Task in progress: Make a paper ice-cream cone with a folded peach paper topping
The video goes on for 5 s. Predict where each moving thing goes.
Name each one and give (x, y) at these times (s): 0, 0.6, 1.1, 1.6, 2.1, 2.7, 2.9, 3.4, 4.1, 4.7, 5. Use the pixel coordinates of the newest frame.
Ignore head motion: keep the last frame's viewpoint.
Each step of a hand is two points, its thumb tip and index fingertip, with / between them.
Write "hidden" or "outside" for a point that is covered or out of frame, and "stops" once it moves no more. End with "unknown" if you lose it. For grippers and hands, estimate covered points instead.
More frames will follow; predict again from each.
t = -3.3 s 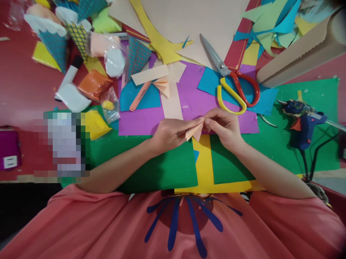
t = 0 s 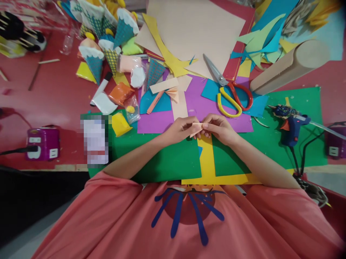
folded peach paper fan: (196, 129) (206, 129) (200, 128) (200, 128) (195, 127) (203, 107) stops
folded peach paper fan: (173, 94) (173, 95) (182, 103) (186, 109) (185, 105) (183, 100) (182, 98) (201, 121) (199, 125) (198, 121) (195, 118)
blue hot glue gun: (293, 122) (293, 122) (293, 122) (293, 122) (293, 122) (293, 122) (293, 122) (293, 122) (293, 122) (294, 110) (251, 109)
long wide peach paper strip: (180, 108) (180, 108) (180, 108) (180, 108) (172, 111) (173, 121) (172, 107) stops
left hand: (202, 127)/(199, 132) (183, 100)/(181, 94) (184, 105)/(185, 101) (187, 111)/(190, 108) (180, 104)/(180, 102) (186, 106)/(184, 100) (183, 103)/(183, 104) (200, 133)/(200, 126) (203, 124)/(198, 129) (201, 121)/(194, 127) (195, 116)/(189, 123)
right hand: (203, 126)/(205, 128) (208, 119)/(209, 128) (205, 116)/(202, 112) (209, 113)/(204, 111) (199, 127)/(193, 128) (216, 114)/(213, 103) (217, 113)/(211, 106) (204, 121)/(206, 130) (279, 134)/(295, 137) (279, 123)/(285, 120) (239, 120)/(239, 121)

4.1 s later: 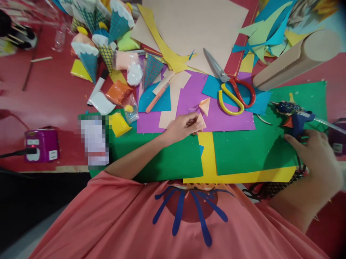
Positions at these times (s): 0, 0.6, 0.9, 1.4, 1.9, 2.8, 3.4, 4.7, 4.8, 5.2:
folded peach paper fan: (200, 123) (198, 120) (195, 117) (199, 118) (197, 117) (193, 112) (192, 112) (194, 113) stops
blue hot glue gun: (296, 118) (298, 106) (253, 107) (234, 110) (232, 113) (234, 115) (231, 116) (232, 115) stops
left hand: (204, 123)/(199, 127) (202, 119)/(195, 126) (196, 114)/(189, 121) (202, 115)/(192, 124) (200, 113)/(190, 123) (198, 109)/(183, 120) (197, 109)/(181, 119) (196, 112)/(185, 122) stops
right hand: (282, 130)/(298, 134) (283, 120)/(288, 117) (241, 118)/(241, 119) (227, 116)/(226, 122) (224, 118)/(225, 124) (224, 122)/(227, 127) (219, 125)/(224, 128) (220, 122)/(226, 127) stops

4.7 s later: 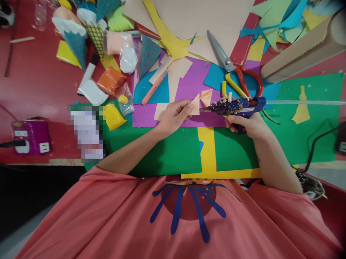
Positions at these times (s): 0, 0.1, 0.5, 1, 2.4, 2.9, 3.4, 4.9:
blue hot glue gun: (238, 109) (238, 109) (240, 108) (243, 107) (240, 109) (240, 109) (238, 110) (245, 105)
left hand: (197, 105)/(184, 115) (197, 105)/(184, 115) (197, 106)/(183, 116) (198, 108)/(183, 117) (196, 104)/(183, 116) (197, 103)/(183, 115) (199, 103)/(181, 113) (194, 114)/(185, 115)
right hand: (223, 117)/(229, 122) (223, 117)/(229, 123) (224, 116)/(230, 122) (227, 114)/(233, 120) (223, 117)/(230, 123) (223, 118)/(230, 122) (222, 119)/(229, 123) (229, 112)/(231, 118)

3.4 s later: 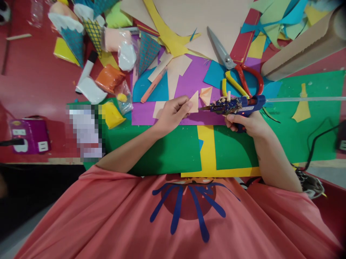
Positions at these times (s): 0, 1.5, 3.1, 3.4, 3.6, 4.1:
folded peach paper fan: (206, 95) (206, 95) (206, 95) (206, 95) (206, 95) (200, 103)
folded peach paper fan: (193, 104) (193, 105) (179, 89) (180, 91) (182, 94) (183, 96)
blue hot glue gun: (238, 108) (245, 102) (309, 107) (305, 106) stops
left hand: (198, 101)/(180, 111) (194, 112)/(185, 113) (177, 88)/(172, 101) (178, 88)/(173, 102) (178, 91)/(175, 104) (181, 93)/(175, 106)
right hand: (222, 117)/(229, 121) (229, 110)/(231, 117) (305, 112)/(310, 111) (293, 87)/(290, 88) (220, 94)/(215, 91) (199, 102)/(202, 101)

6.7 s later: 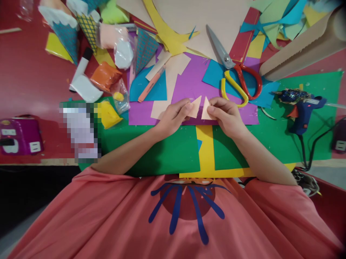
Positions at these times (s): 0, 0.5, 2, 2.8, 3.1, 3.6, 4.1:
left hand: (193, 101)/(182, 115) (196, 104)/(182, 116) (196, 106)/(183, 116) (197, 107)/(184, 116) (197, 107)/(186, 116) (197, 107)/(188, 116) (197, 109)/(192, 113)

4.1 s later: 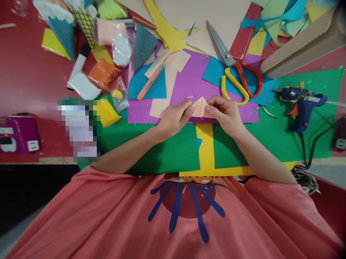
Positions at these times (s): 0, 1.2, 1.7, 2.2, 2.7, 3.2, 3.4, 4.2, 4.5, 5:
folded peach paper fan: (204, 108) (207, 107) (207, 108) (201, 114) (199, 115) (198, 115) (200, 114) (202, 118) (204, 118) (200, 118)
folded peach paper fan: (197, 108) (197, 106) (198, 110) (195, 118) (195, 118) (195, 119) (194, 118) (193, 119) (196, 117) (196, 106)
left hand: (197, 107)/(192, 111) (187, 98)/(192, 101) (195, 104)/(194, 102) (200, 109)/(195, 105) (199, 110)/(195, 112) (199, 110)/(194, 111) (201, 109)/(192, 111) (201, 112)/(191, 106) (199, 114)/(192, 106) (202, 124)/(197, 111)
right hand: (204, 105)/(207, 112) (205, 103)/(209, 109) (208, 104)/(209, 110) (201, 110)/(203, 116) (200, 111)/(201, 118) (199, 113)/(201, 120) (200, 112)/(201, 118) (200, 112)/(203, 117) (203, 110)/(206, 115) (201, 119)/(200, 117)

